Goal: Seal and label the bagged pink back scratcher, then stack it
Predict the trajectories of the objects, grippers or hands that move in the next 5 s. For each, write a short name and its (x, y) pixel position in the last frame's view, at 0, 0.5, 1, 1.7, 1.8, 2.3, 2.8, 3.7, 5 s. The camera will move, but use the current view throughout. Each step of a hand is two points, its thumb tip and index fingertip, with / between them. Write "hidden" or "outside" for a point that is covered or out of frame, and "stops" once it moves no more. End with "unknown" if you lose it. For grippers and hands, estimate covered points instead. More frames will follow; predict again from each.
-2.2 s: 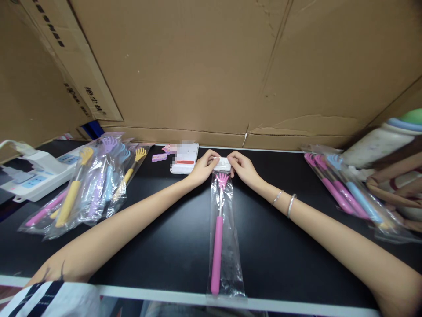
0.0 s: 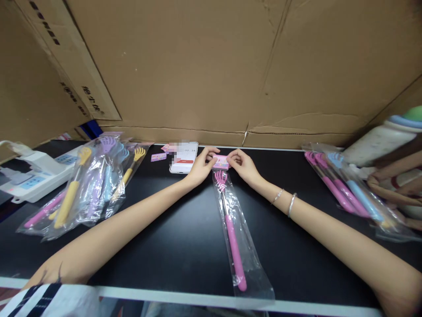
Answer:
pink back scratcher in clear bag: (229, 220) (228, 218) (228, 220) (226, 221) (226, 221) (229, 221) (231, 218) (219, 219) (223, 223)
left hand: (217, 159)/(218, 153) (219, 161)/(220, 154) (221, 162)/(222, 155) (218, 164)/(223, 161) (218, 165)/(223, 162) (216, 163)/(220, 154) (218, 162)/(219, 154) (216, 162)/(218, 160) (214, 165)/(217, 164)
right hand: (226, 158)/(229, 159) (229, 156)/(231, 157) (229, 155)/(232, 155) (229, 161)/(229, 160) (229, 162)/(229, 160) (229, 159)/(228, 156) (231, 157)/(231, 157) (228, 163)/(228, 162) (229, 165)/(224, 166)

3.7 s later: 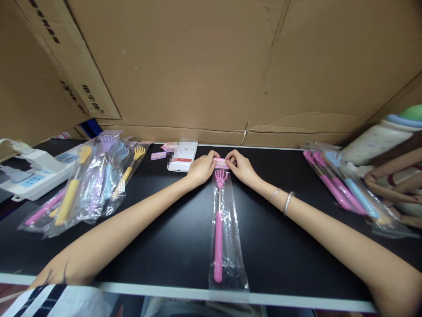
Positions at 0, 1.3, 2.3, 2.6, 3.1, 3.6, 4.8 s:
pink back scratcher in clear bag: (219, 217) (223, 221) (222, 220) (222, 219) (223, 221) (224, 221) (227, 223)
left hand: (216, 161)/(218, 158) (214, 164)/(217, 163) (213, 164)/(217, 163) (213, 164)/(217, 163) (214, 164)/(218, 163) (214, 165)/(216, 164) (225, 216)/(227, 218)

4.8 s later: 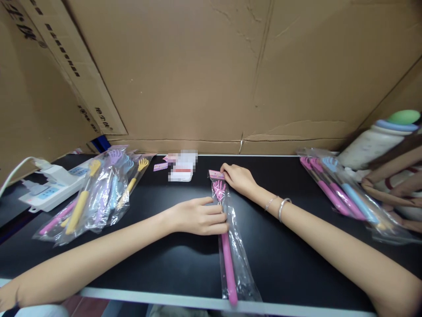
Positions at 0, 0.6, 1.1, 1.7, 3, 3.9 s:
pink back scratcher in clear bag: (224, 231) (183, 223) (137, 178) stops
small pink folded label: (216, 174) (201, 164) (132, 147) (142, 152) stops
left hand: (221, 224)/(224, 225) (182, 224)/(184, 223) (130, 173)/(136, 176) (140, 167)/(145, 168) (217, 184)/(224, 185) (217, 184)/(224, 185)

